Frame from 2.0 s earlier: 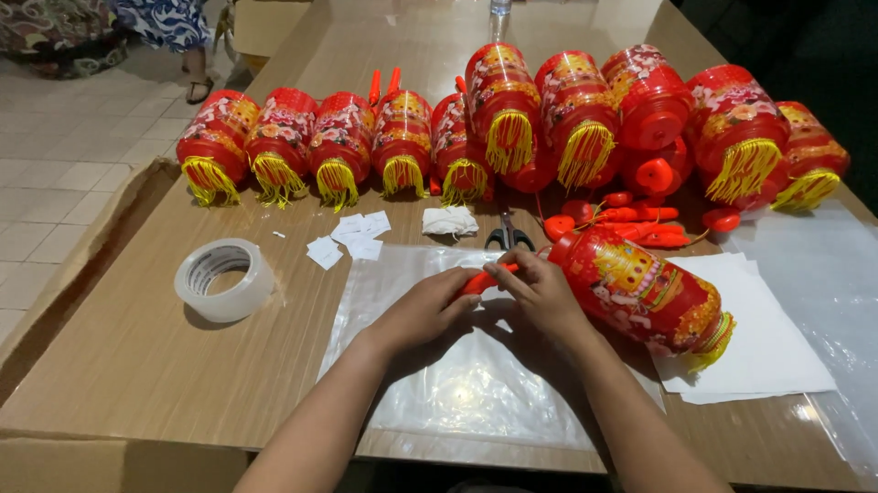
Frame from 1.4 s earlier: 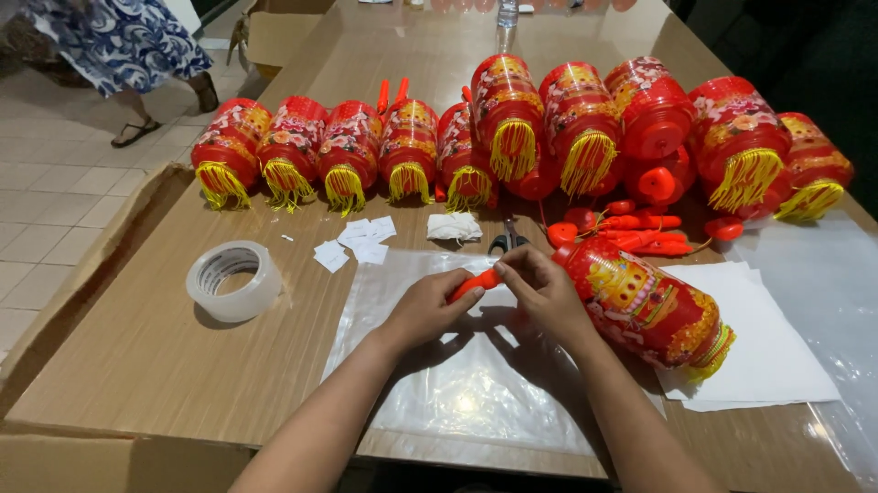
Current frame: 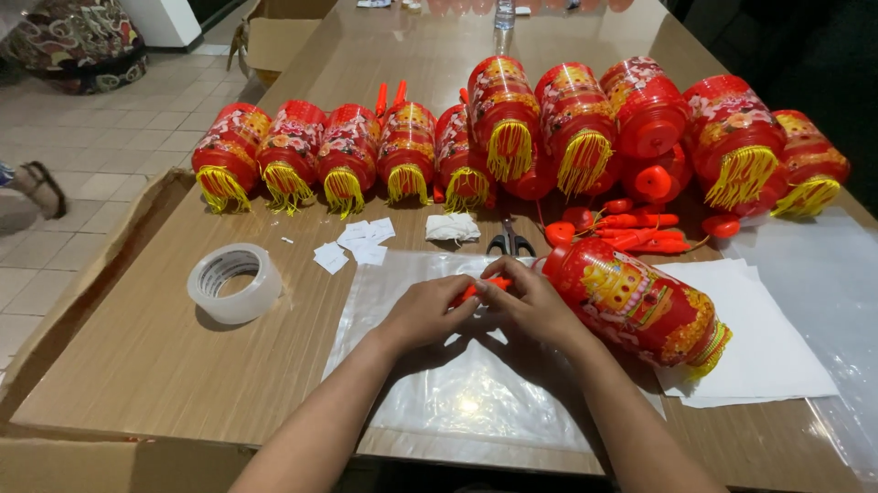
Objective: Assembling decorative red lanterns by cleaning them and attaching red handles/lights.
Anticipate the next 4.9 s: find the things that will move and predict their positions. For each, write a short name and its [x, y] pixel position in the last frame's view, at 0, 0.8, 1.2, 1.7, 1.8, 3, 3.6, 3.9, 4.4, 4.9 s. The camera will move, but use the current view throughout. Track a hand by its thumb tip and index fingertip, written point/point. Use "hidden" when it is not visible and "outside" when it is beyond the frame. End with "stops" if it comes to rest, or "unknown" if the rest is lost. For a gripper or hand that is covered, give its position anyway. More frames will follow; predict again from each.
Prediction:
red tube handle: [475, 289] [461, 303] [459, 307] [457, 308] [456, 308] [451, 313] [449, 317] [450, 314] [440, 277] [462, 283]
red handle cap with wire: [499, 283] [487, 294] [485, 302] [487, 301] [486, 303] [481, 309] [480, 315] [480, 307] [491, 307] [462, 324]
left hand: [483, 299]/[478, 297] [482, 337]/[476, 332] [474, 329]/[462, 326] [470, 330]/[464, 325] [470, 331]/[464, 327] [465, 336]/[459, 334] [460, 340]/[459, 338] [460, 334]/[460, 333] [462, 304]/[449, 299] [474, 287]/[484, 262]
right hand: [480, 290]/[479, 279] [475, 316]/[471, 290] [479, 315]/[477, 301] [477, 310]/[477, 302] [477, 316]/[476, 303] [479, 324]/[475, 309] [475, 334]/[472, 308] [472, 322]/[466, 305] [484, 325]/[475, 297] [472, 297]/[466, 278]

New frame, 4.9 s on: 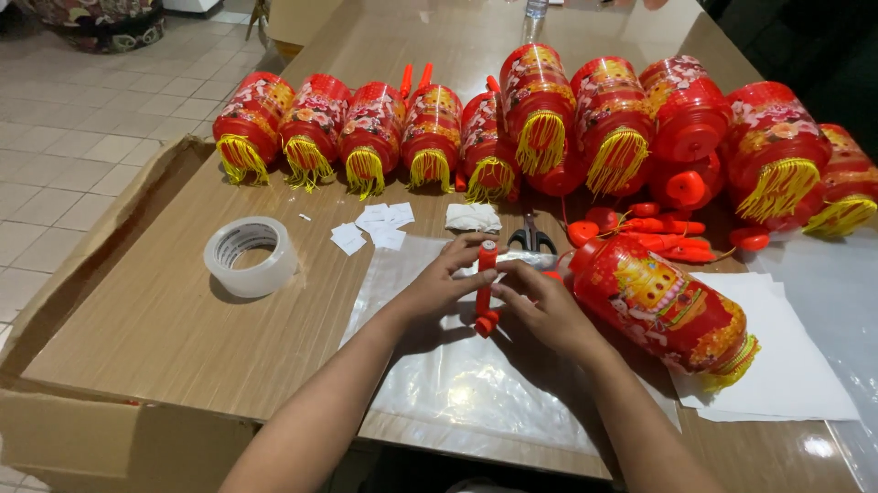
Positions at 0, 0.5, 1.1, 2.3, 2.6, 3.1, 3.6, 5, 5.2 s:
red tube handle: [486, 275] [500, 261] [499, 264] [505, 260] [503, 268] [503, 262] [500, 276] [546, 243] [552, 242]
blue and white battery: [488, 245] [490, 240] [470, 242] [458, 225] stops
left hand: [499, 280]/[510, 255] [492, 262]/[497, 228] [467, 235]/[470, 225] [430, 232]/[436, 222] [453, 230]/[479, 242] [467, 239]/[495, 268] [469, 239]/[498, 270] [454, 234]/[457, 230] [437, 224]/[434, 222]
right hand: [495, 290]/[490, 270] [493, 289]/[489, 264] [501, 285]/[499, 260] [507, 282]/[507, 257] [509, 286]/[511, 258] [508, 276]/[518, 250] [503, 290]/[500, 275] [554, 254]/[560, 242] [554, 250]/[564, 240]

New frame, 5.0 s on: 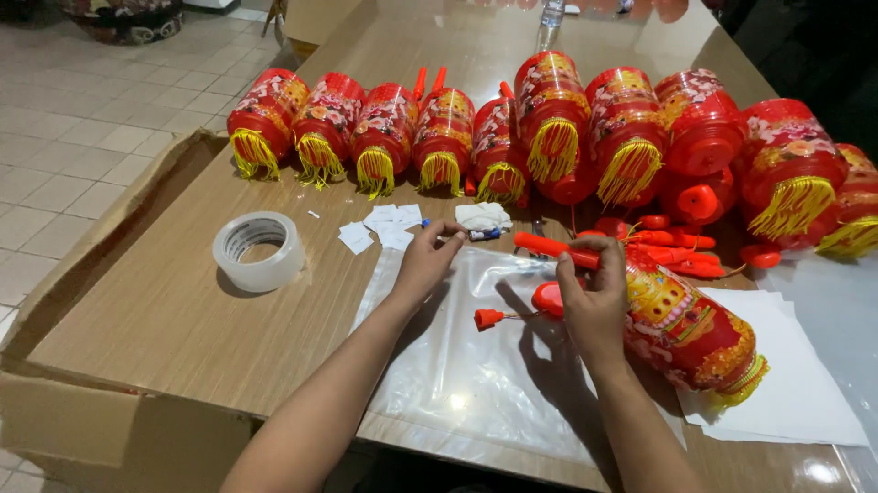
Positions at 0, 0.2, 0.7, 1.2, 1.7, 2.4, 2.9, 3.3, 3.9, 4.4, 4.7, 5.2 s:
red tube handle: [554, 249] [561, 248] [556, 251] [496, 248] [457, 253] [478, 293] [480, 295] [480, 294] stops
red handle cap with wire: [488, 319] [488, 319] [488, 319] [488, 319] [488, 317] [508, 298] [510, 298] stops
left hand: [462, 236]/[465, 233] [445, 226]/[443, 224] [465, 229]/[467, 225] [499, 255]/[502, 235] [478, 266]/[477, 245] [478, 304]/[483, 284] [483, 304]/[483, 292] [482, 306]/[486, 293] [495, 301]/[493, 281] [488, 295]/[487, 276] [487, 303]/[487, 282] [488, 303]/[486, 284]
right hand: [563, 260]/[569, 249] [563, 256]/[573, 247] [557, 261]/[566, 253] [508, 287]/[529, 277] [485, 328]/[488, 306] [504, 313]/[500, 287] [506, 310]/[500, 288] [507, 309]/[502, 291] [510, 290]/[501, 299] [507, 306]/[504, 275] [509, 299]/[498, 290] [505, 306]/[500, 283]

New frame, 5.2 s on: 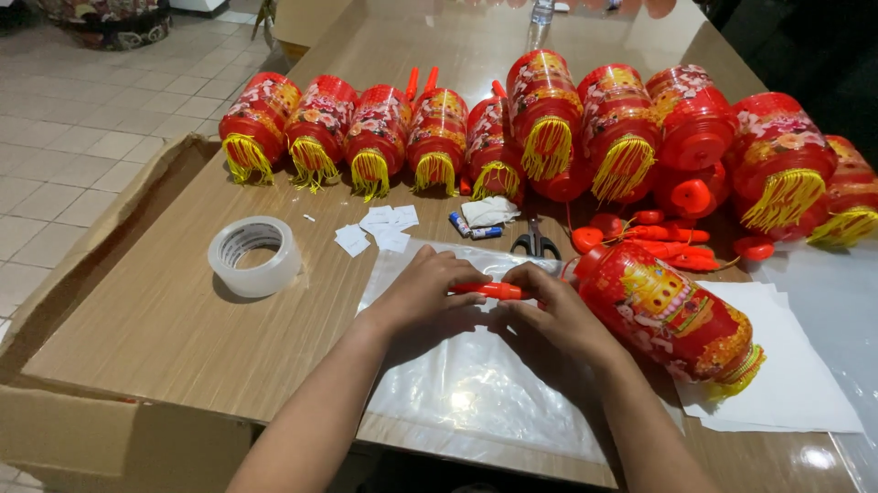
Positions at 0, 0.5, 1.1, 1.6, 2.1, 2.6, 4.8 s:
red tube handle: [477, 289] [477, 289] [475, 292] [479, 292] [483, 288] [478, 252] [645, 258]
red handle cap with wire: [510, 292] [510, 294] [505, 294] [502, 295] [517, 289] [512, 238] [684, 250]
left hand: [488, 304]/[485, 284] [487, 302]/[481, 286] [488, 307]/[482, 290] [495, 310]/[489, 291] [497, 307]/[492, 287] [482, 261]/[488, 248] [395, 307]/[376, 288]
right hand: [504, 307]/[499, 284] [503, 310]/[503, 280] [506, 305]/[495, 294] [504, 296]/[495, 303] [507, 301]/[498, 293] [620, 281]/[646, 234] unknown

